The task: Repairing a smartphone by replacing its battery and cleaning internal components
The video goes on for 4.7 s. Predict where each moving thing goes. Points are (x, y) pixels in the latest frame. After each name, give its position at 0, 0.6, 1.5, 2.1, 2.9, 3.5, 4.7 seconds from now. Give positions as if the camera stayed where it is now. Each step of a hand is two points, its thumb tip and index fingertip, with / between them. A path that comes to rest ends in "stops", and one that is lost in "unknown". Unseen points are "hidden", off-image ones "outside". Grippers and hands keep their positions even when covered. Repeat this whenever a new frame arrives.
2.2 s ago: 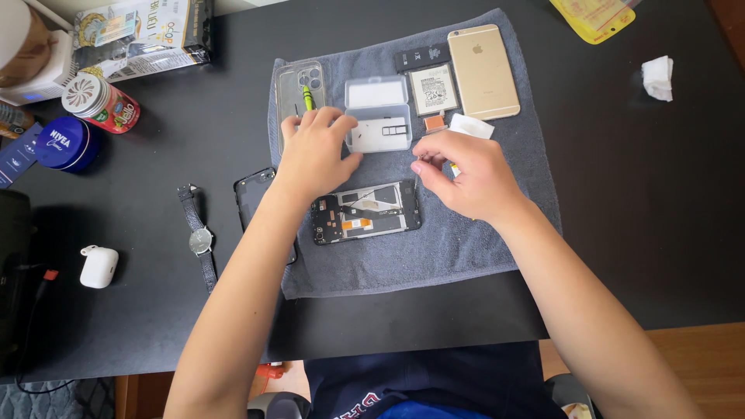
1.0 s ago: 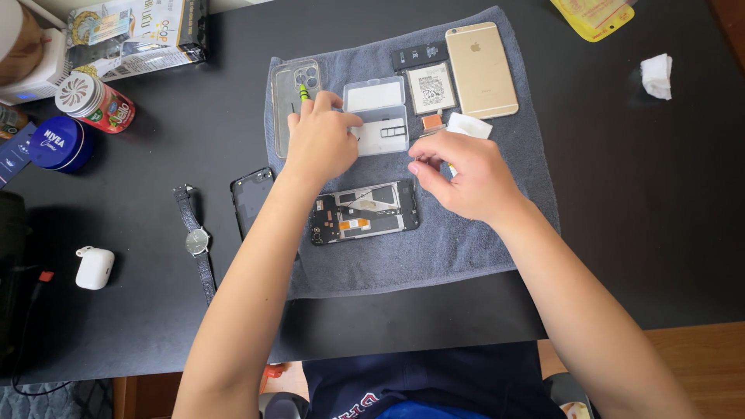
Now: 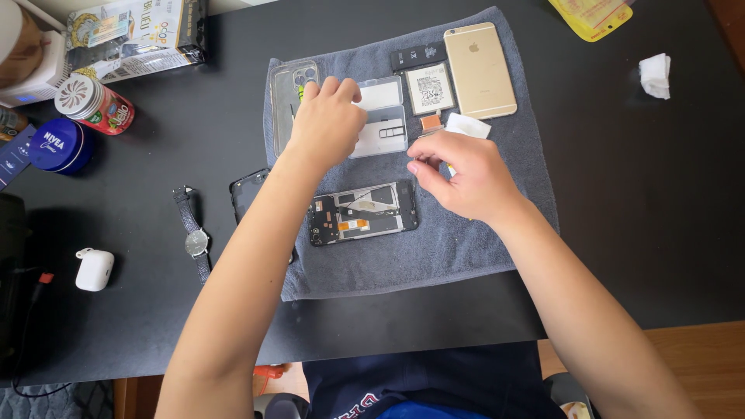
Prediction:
small silver precision screwdriver: (413, 170) (414, 169) (413, 169) (412, 168) (408, 166) (400, 159) (400, 154)
left hand: (348, 132)/(355, 128) (345, 127)/(353, 124) (342, 123)/(349, 124) (344, 120)/(353, 124) (368, 179)/(365, 178) (380, 181)/(383, 178) (393, 184)/(399, 171)
right hand: (415, 158)/(408, 157) (415, 158)/(408, 158) (414, 157)/(407, 158) (415, 162)/(413, 161) (411, 155)/(407, 154) (412, 147)/(422, 138) (402, 148)/(410, 139)

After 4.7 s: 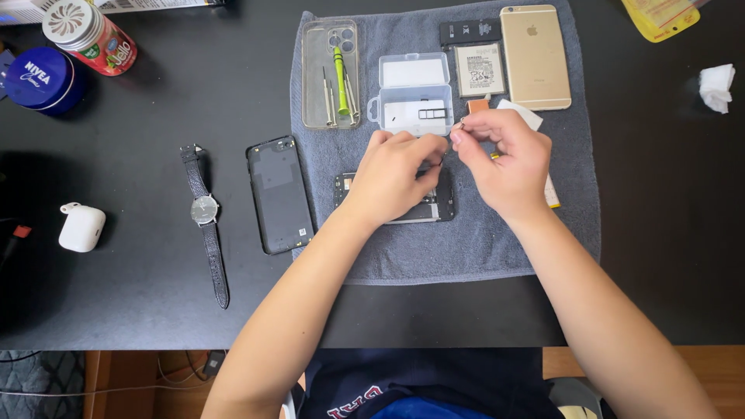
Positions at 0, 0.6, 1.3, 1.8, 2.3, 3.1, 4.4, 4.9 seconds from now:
small silver precision screwdriver: (453, 137) (446, 143) (444, 144) (442, 151) stops
left hand: (433, 169)/(443, 156) (432, 171)/(438, 159) (432, 170)/(437, 161) (409, 162)/(420, 154) (410, 168)/(418, 166) (429, 223)/(418, 169) (432, 233)/(423, 172) (431, 233)/(422, 173)
right hand: (457, 131)/(468, 122) (449, 132)/(458, 127) (446, 135)/(454, 130) (444, 139)/(449, 135) stops

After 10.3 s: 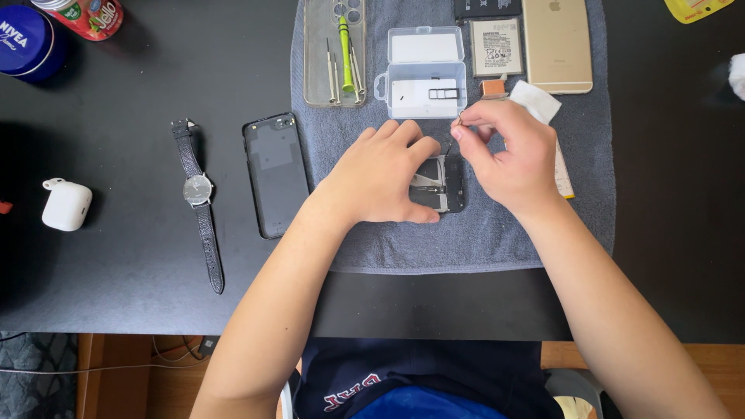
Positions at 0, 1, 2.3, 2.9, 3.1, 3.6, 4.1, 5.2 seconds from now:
small silver precision screwdriver: (454, 132) (480, 120) (489, 117) stops
left hand: (439, 221)/(430, 159) (418, 91)/(417, 93) (420, 89)/(421, 95) (418, 85)/(417, 81) (413, 88)/(412, 88) (422, 103)/(413, 95) (408, 85)/(413, 94) (406, 95)/(413, 102)
right hand: (456, 124)/(465, 116) (484, 111)/(494, 98) (495, 108)/(505, 93) stops

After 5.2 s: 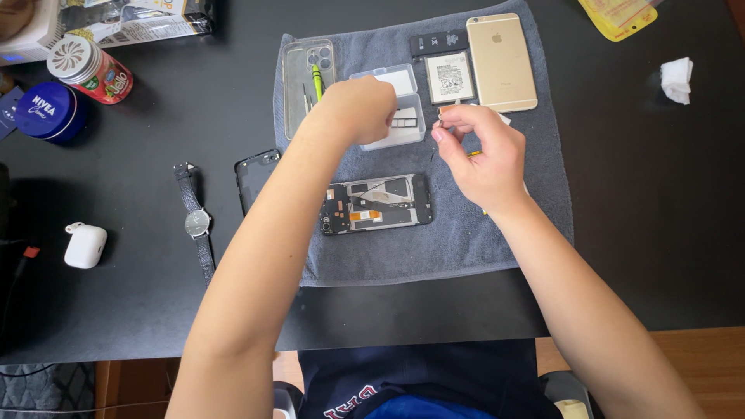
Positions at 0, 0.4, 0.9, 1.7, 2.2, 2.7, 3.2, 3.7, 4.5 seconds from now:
left hand: (374, 124)/(382, 129) (369, 115)/(379, 127) (378, 128)/(380, 128) (379, 137)/(379, 128) (393, 139)/(390, 135) (415, 174)/(412, 173) (416, 168)/(420, 165) (418, 169)/(416, 166) (422, 166)/(421, 161)
right hand: (439, 128)/(442, 118) (441, 129)/(445, 119) (439, 125)/(442, 118) (439, 126)/(442, 118) (439, 127)/(443, 117) (435, 125)/(443, 116) (451, 118)/(465, 110) (446, 120)/(461, 112) (444, 122)/(459, 114)

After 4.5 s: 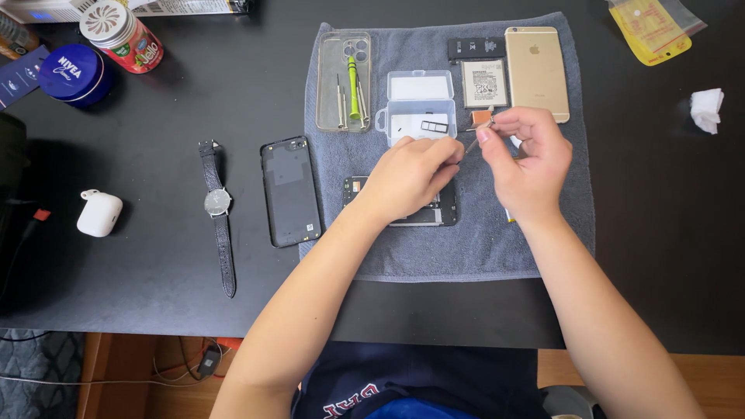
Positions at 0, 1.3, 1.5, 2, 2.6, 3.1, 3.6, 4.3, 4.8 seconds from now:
left hand: (453, 168)/(454, 164) (448, 171)/(455, 155) (450, 165)/(459, 149) (455, 158)/(459, 142) (461, 163)/(472, 149) (457, 170)/(467, 132) (448, 174)/(466, 141) stops
right hand: (483, 127)/(500, 120) (468, 134)/(477, 132) (488, 123)/(504, 119) (505, 118)/(526, 114) (497, 122)/(516, 116) (496, 121)/(515, 114) (473, 133)/(485, 129) (467, 138)/(477, 135) (468, 141)/(477, 139)

